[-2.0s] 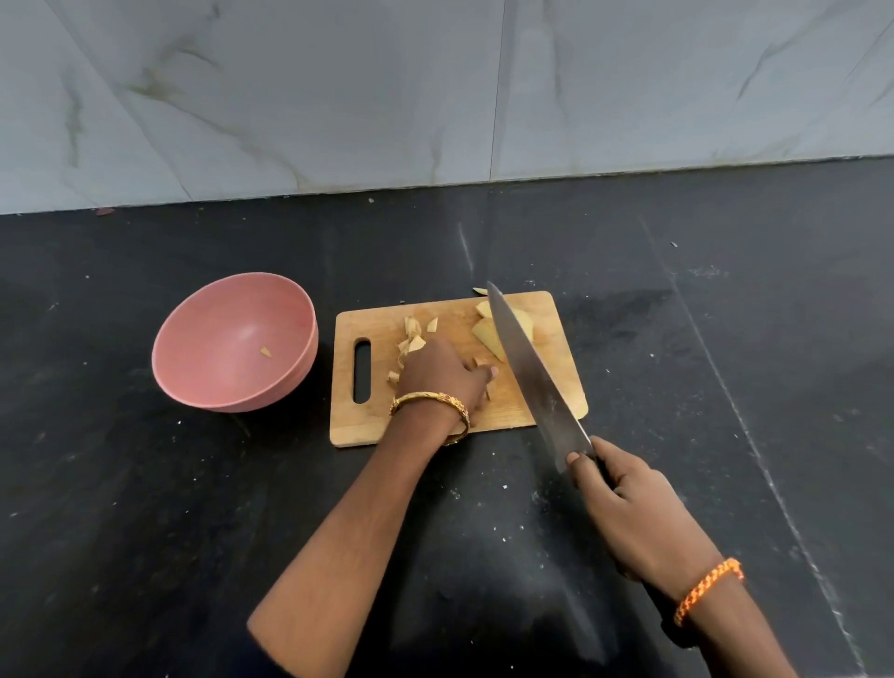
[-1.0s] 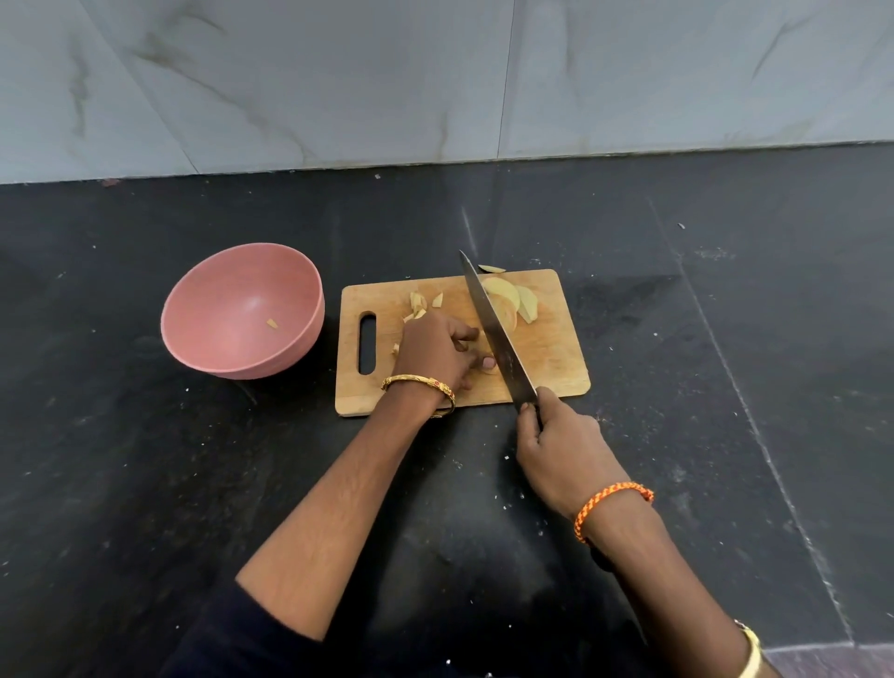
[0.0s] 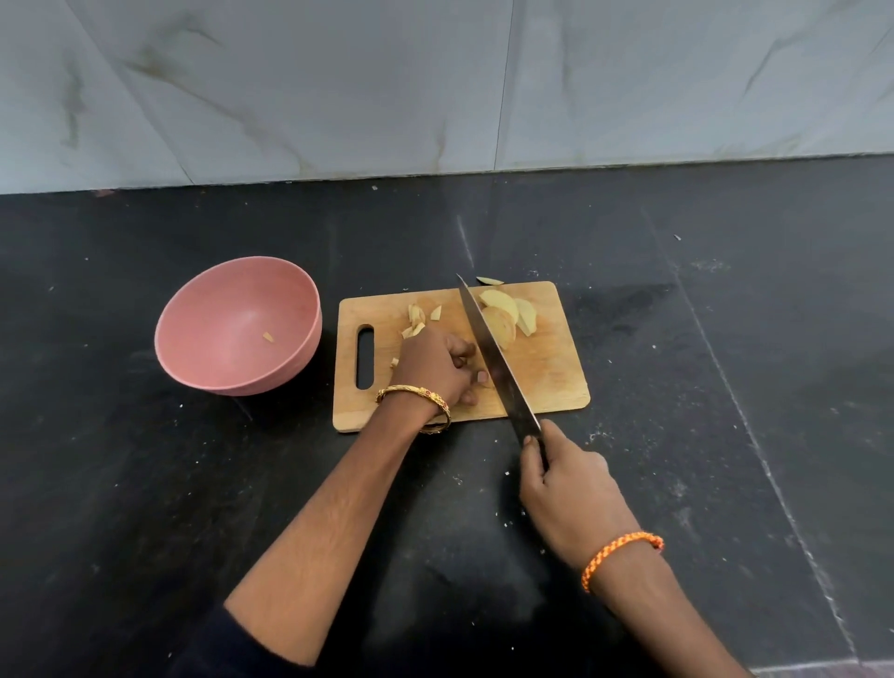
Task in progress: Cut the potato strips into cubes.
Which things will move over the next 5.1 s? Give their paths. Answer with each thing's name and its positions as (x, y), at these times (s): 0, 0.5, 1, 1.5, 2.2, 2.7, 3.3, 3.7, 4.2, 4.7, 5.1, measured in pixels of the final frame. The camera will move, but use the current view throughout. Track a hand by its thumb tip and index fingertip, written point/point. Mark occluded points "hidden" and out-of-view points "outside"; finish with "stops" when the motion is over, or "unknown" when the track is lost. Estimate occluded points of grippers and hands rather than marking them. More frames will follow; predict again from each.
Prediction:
large kitchen knife: (507, 383) (496, 380) (533, 438) (508, 402) (508, 407) (498, 393) (533, 454) (544, 408) (573, 430) (569, 392) (590, 324)
left hand: (477, 374)/(473, 349) (488, 384)/(478, 366) (481, 376)/(472, 355) (486, 379)/(473, 363) (481, 375)/(471, 361) (482, 363)/(474, 357) (489, 362)/(472, 351) (472, 320)/(523, 282) (464, 330)/(510, 323) (480, 304)/(498, 268) (493, 337)/(521, 303)
right hand: (524, 431)/(524, 456) (514, 429)/(521, 434) (558, 487)/(563, 517) (532, 450)/(536, 479) (529, 459)/(536, 474) (514, 444)/(522, 465) (561, 513)/(563, 566) (575, 469)/(581, 482) (608, 490)/(629, 498) (605, 473)/(607, 486) (600, 409)/(602, 424)

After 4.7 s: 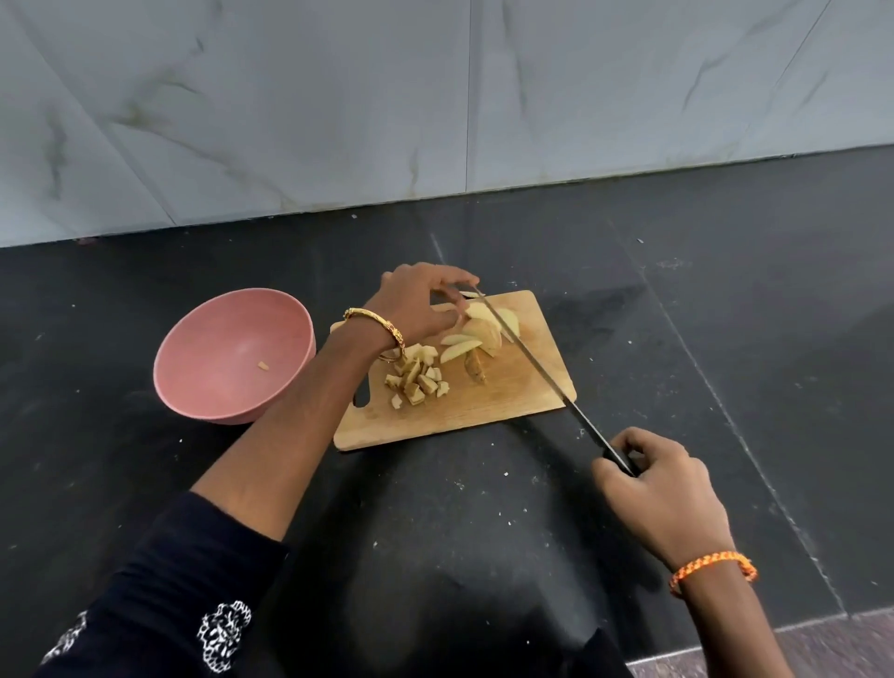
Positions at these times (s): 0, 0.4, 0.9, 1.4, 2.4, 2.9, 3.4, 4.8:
large kitchen knife: (556, 389) (568, 324) (546, 336) (564, 344) (533, 369) (513, 348) (495, 340) (499, 365)
left hand: (465, 315)/(479, 280) (480, 346)/(503, 312) (474, 345)/(497, 320) (476, 319)/(486, 310) (482, 328)/(481, 307) (474, 326)/(473, 306) (473, 321)/(476, 304) (459, 321)/(466, 302)
right hand: (597, 460)/(600, 472) (586, 402)/(589, 415) (563, 403)/(560, 416) (583, 412)/(581, 424) (559, 402)/(550, 419) (531, 375)/(525, 415) (509, 373)/(508, 398) (512, 403)/(511, 425)

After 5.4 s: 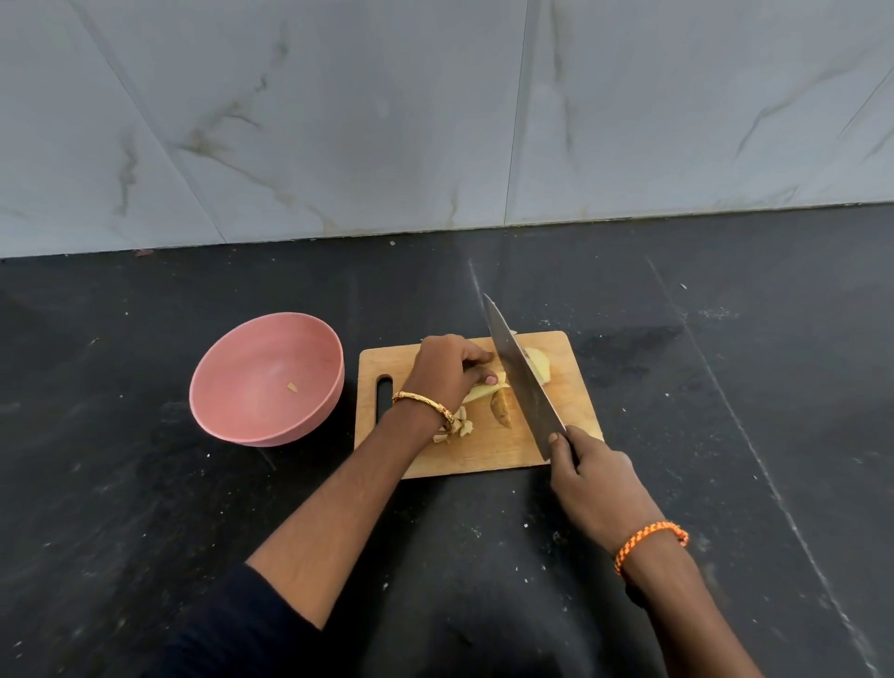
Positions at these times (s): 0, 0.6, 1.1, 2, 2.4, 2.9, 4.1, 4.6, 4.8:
large kitchen knife: (531, 394) (516, 375) (531, 417) (517, 385) (508, 369) (528, 419) (510, 395) (523, 416) (527, 415)
left hand: (490, 370)/(489, 351) (488, 368)/(484, 347) (486, 366)/(486, 350) (481, 378)/(470, 327) (481, 378)/(465, 336) (483, 377)/(461, 331) (478, 377)/(466, 340) (479, 378)/(468, 342) (480, 380)/(469, 348)
right hand: (550, 429)/(542, 456) (530, 415)/(524, 437) (552, 455)/(551, 484) (537, 422)/(534, 452) (526, 402)/(524, 429) (555, 456)/(553, 483) (535, 435)/(539, 452) (545, 453)/(550, 478) (556, 447)/(558, 479)

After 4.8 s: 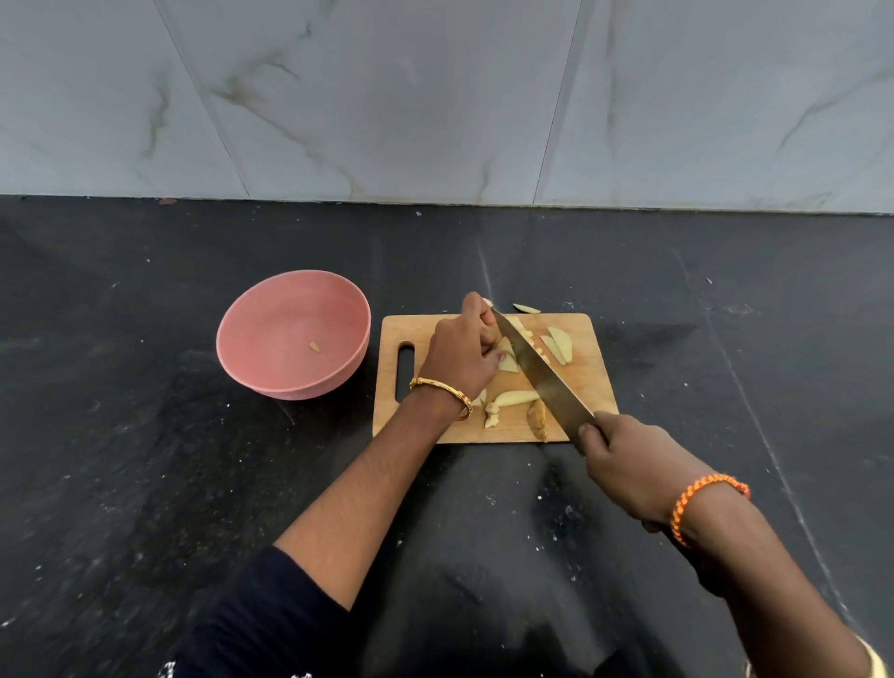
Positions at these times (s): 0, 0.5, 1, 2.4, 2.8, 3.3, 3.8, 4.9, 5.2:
large kitchen knife: (553, 389) (539, 377) (532, 382) (548, 414) (545, 416) (565, 407) (597, 427) (589, 431) (562, 423)
left hand: (504, 353)/(496, 320) (499, 352)/(490, 325) (497, 350)/(490, 332) (511, 369)/(508, 366) (516, 362)/(505, 366) (549, 415)/(529, 378) (534, 409)/(519, 378) (532, 406)/(517, 384) (536, 403)/(517, 385)
right hand: (580, 421)/(579, 452) (561, 413)/(561, 446) (548, 421)/(546, 447) (567, 457)/(565, 478) (566, 460)/(569, 482) (593, 440)/(603, 475) (627, 464)/(635, 501) (615, 483)/(618, 529) (586, 463)/(589, 502)

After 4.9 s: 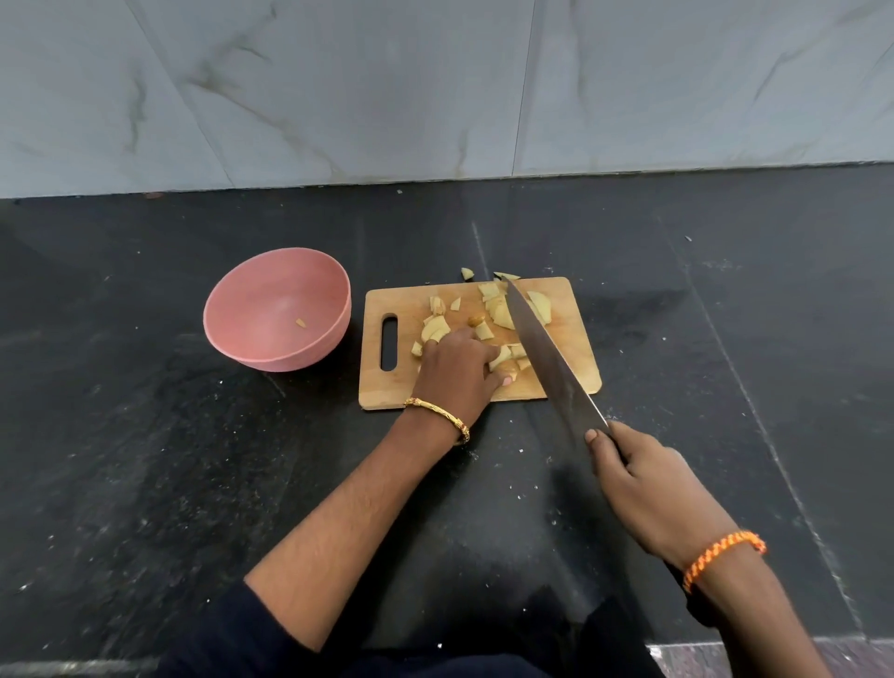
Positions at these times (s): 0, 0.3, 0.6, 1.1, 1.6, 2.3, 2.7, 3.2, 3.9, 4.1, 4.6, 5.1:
large kitchen knife: (560, 380) (536, 376) (526, 370) (526, 384) (527, 368) (511, 375) (543, 368) (572, 339) (588, 341) (578, 358) (577, 374) (562, 336)
left hand: (510, 366)/(497, 347) (514, 361)/(497, 347) (515, 367)/(498, 353) (500, 364)/(497, 349) (499, 363)/(488, 330) (496, 362)/(482, 311) (483, 331)/(486, 325) (500, 314)/(508, 310) (526, 305)/(533, 296) (521, 302)/(520, 298) (522, 296)/(522, 292) (522, 315)/(519, 296)
right hand: (586, 427)/(590, 470) (560, 412)/(564, 449) (551, 407)/(555, 438) (548, 424)/(557, 448) (554, 409)/(554, 437) (531, 414)/(536, 431) (571, 415)/(571, 445) (592, 380)/(587, 415) (605, 379)/(598, 411) (595, 398)/(583, 426) (592, 416)/(582, 441) (579, 369)/(571, 400)

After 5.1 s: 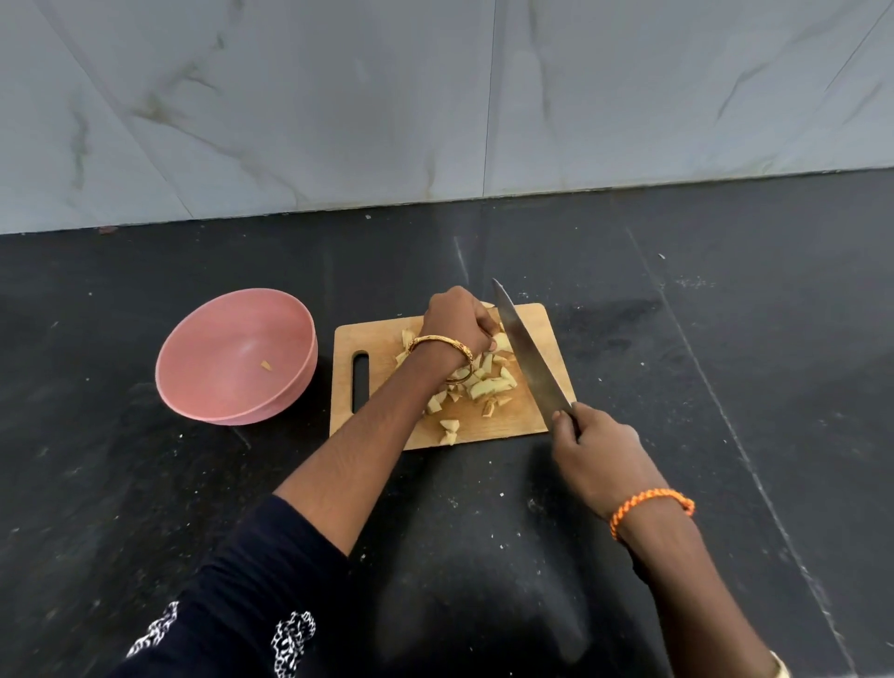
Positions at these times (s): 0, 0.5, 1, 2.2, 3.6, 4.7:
large kitchen knife: (538, 373) (557, 396) (542, 395) (570, 374) (546, 367) (554, 407)
thin potato sliver: (487, 305) (487, 305) (487, 305) (487, 305) (507, 330) (498, 333)
left hand: (498, 347)/(494, 326) (490, 345)/(484, 320) (484, 336)/(468, 303) (436, 290)/(443, 276) (503, 331)/(503, 287) (493, 326)/(490, 283)
right hand: (557, 408)/(550, 441) (580, 445)/(575, 483) (564, 435)/(559, 463) (597, 410)/(592, 441) (565, 402)/(555, 432) (575, 455)/(569, 484)

